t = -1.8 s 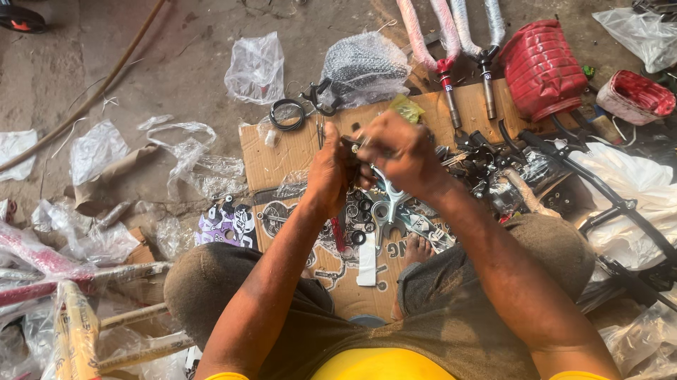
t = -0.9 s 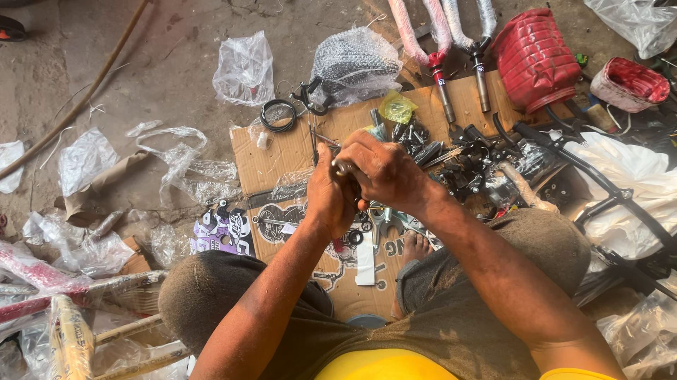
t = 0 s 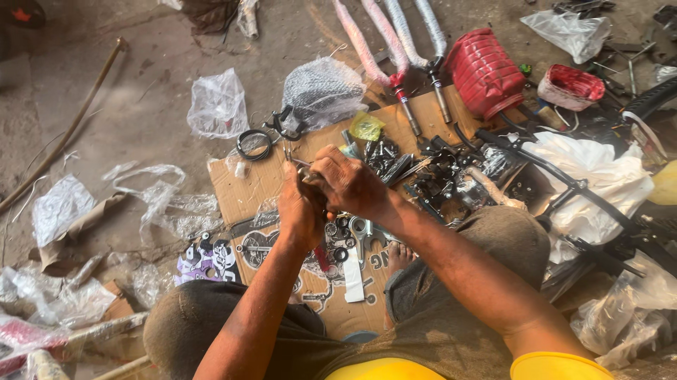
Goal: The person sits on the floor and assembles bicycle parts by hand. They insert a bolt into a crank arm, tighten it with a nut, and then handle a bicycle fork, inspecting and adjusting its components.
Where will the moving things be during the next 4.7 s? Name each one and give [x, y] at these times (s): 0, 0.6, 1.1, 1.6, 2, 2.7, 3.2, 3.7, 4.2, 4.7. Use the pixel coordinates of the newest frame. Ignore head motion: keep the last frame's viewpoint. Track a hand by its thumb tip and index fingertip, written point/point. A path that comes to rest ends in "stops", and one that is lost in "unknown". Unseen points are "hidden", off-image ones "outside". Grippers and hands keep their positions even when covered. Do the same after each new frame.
black bicycle brake caliper: [315, 192] [325, 189] [319, 188] [313, 176] [320, 178] [328, 176] [301, 168] [321, 181] [304, 177] [307, 169]
small silver wrench: [307, 174] [315, 169] [314, 172] [330, 179] [328, 175] [335, 172] [318, 184] [325, 173] [310, 182] [324, 173]
left hand: [284, 168]/[321, 174] [296, 164]/[330, 179] [291, 159]/[329, 177] [280, 156]/[322, 166] [293, 156]/[329, 175] [317, 160]/[333, 184] [272, 147]/[304, 160] [301, 152]/[324, 180] [279, 156]/[304, 185] [285, 147]/[315, 171]
right hand: [313, 178]/[318, 167] [313, 173]/[326, 163] [315, 174]/[328, 167] [341, 176]/[337, 172] [340, 168]/[333, 169] [350, 162]/[343, 167] [329, 181]/[329, 180] [335, 162]/[335, 165] [316, 184]/[320, 190] [336, 167]/[343, 165]

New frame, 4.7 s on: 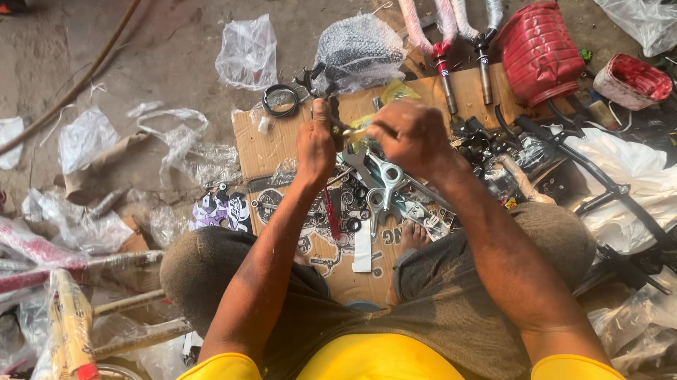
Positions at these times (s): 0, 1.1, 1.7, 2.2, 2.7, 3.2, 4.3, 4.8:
black bicycle brake caliper: [335, 127] [327, 125] [331, 129] [362, 132] [363, 123] [380, 144] [388, 175] [382, 176]
small silver wrench: [354, 132] [335, 139] [384, 112] [390, 129] [399, 102] [386, 109] [381, 137] [375, 146]
left hand: [316, 99]/[342, 130] [306, 110]/[330, 132] [323, 120]/[325, 129] [335, 143]/[355, 143] [348, 142]/[355, 131] [372, 167]/[375, 144] [389, 189]/[393, 180] [387, 187]/[389, 183]
right hand: [368, 127]/[375, 127] [345, 142]/[353, 140] [390, 126]/[380, 109] [395, 134]/[385, 115] [395, 111]/[388, 103] [384, 122]/[383, 133] [384, 158]/[378, 155] [383, 161]/[377, 162]

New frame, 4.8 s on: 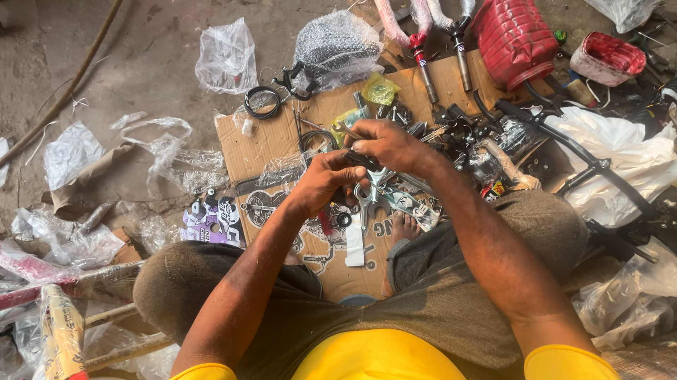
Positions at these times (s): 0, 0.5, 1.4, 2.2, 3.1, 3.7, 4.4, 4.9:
black bicycle brake caliper: [358, 161] [361, 163] [341, 143] [345, 174] [358, 188] [360, 150] [297, 123] [295, 116]
small silver wrench: [348, 132] [346, 135] [349, 132] [358, 149] [332, 145] hidden hidden [270, 73]
black bicycle brake caliper: [292, 81] [292, 81] [292, 81] [292, 81] [292, 81] [292, 81] [292, 81] [282, 65]
left hand: [362, 171]/[366, 168] [364, 171]/[367, 170] [345, 149]/[348, 148] [344, 148]/[355, 167] [374, 201]/[369, 196] [356, 139]/[354, 154] [309, 117]/[305, 119] [307, 110]/[302, 115]
right hand: [356, 146]/[352, 148] [353, 147]/[346, 146] [367, 139]/[355, 127] [375, 153]/[361, 144] [339, 144]/[335, 140] [357, 161]/[354, 142] [336, 102]/[347, 95] [266, 66]/[276, 60]

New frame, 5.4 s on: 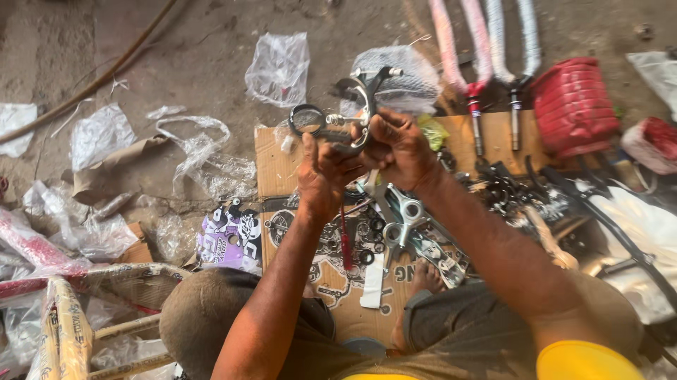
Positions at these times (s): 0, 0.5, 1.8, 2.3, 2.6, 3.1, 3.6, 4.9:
black bicycle brake caliper: [336, 139] [465, 171] hidden hidden hidden hidden hidden hidden
small silver wrench: [380, 138] [455, 191] hidden hidden hidden hidden hidden hidden
black bicycle brake caliper: [364, 97] [335, 164] [396, 201] [408, 199] [406, 205] [403, 192] [406, 220] [432, 293]
left hand: [305, 142]/[349, 146] [351, 179]/[348, 171] [419, 254]/[425, 212] [422, 237]/[427, 205] [426, 232]/[427, 216] [412, 209]/[425, 189] [436, 235]/[432, 234] [459, 309]/[454, 318]
right hand: [380, 121]/[365, 130] [468, 161]/[459, 162] [431, 239]/[425, 247] [431, 246]/[423, 262] [430, 252]/[423, 265] [432, 229]/[425, 246] [430, 263]/[427, 278] [458, 333]/[462, 356]

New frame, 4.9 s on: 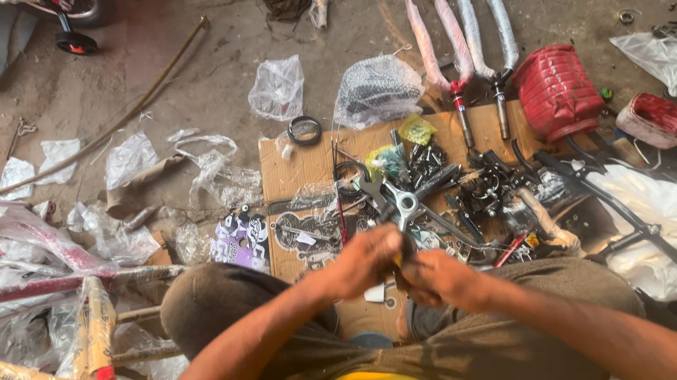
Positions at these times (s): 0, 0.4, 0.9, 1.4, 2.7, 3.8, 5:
small silver wrench: hidden hidden [381, 176] [357, 182] [394, 155] [397, 177] [387, 176]
black bicycle brake caliper: [402, 253] [384, 222] [376, 182] [360, 175] [377, 166] [376, 176] [373, 188]
left hand: [400, 239]/[403, 255] [390, 210]/[386, 233] [357, 157]/[391, 152] [344, 159]/[373, 152] [370, 168]/[369, 137] [383, 180]/[382, 158] [375, 193]/[372, 171]
right hand: [409, 270]/[419, 294] [497, 188]/[487, 186] [383, 172]/[394, 167] [367, 187]/[365, 172] [392, 173]/[392, 169] [386, 173]/[394, 171] [384, 180]/[395, 181]

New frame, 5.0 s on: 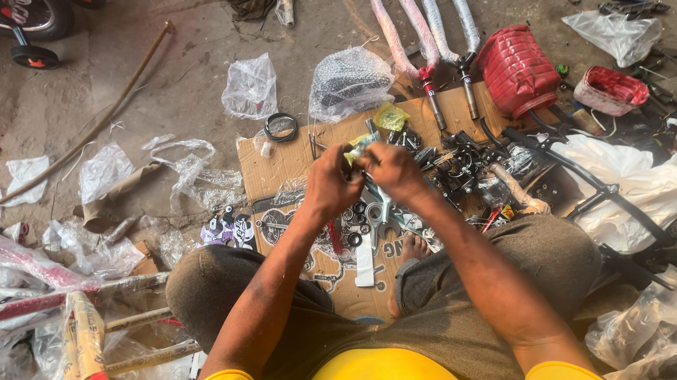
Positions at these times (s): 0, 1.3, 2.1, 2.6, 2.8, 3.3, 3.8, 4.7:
small silver wrench: [364, 154] [391, 155] [377, 157] [375, 160] [388, 148] [383, 152] [346, 173] [346, 190]
black bicycle brake caliper: [352, 167] [368, 166] [361, 168] [360, 172] [362, 167] [349, 177] [347, 186] [347, 198]
left hand: [354, 171]/[349, 150] [359, 168]/[361, 152] [361, 168]/[362, 155] [351, 155]/[354, 156] [348, 152]/[354, 161] [333, 150]/[363, 167] [335, 159]/[356, 168] [331, 160]/[354, 177]
right hand: [362, 158]/[372, 159] [375, 183]/[365, 148] [376, 183]/[361, 162] [373, 187]/[357, 157] [372, 182]/[358, 151] [370, 172]/[364, 140] [350, 173]/[353, 169] [353, 190]/[341, 179]

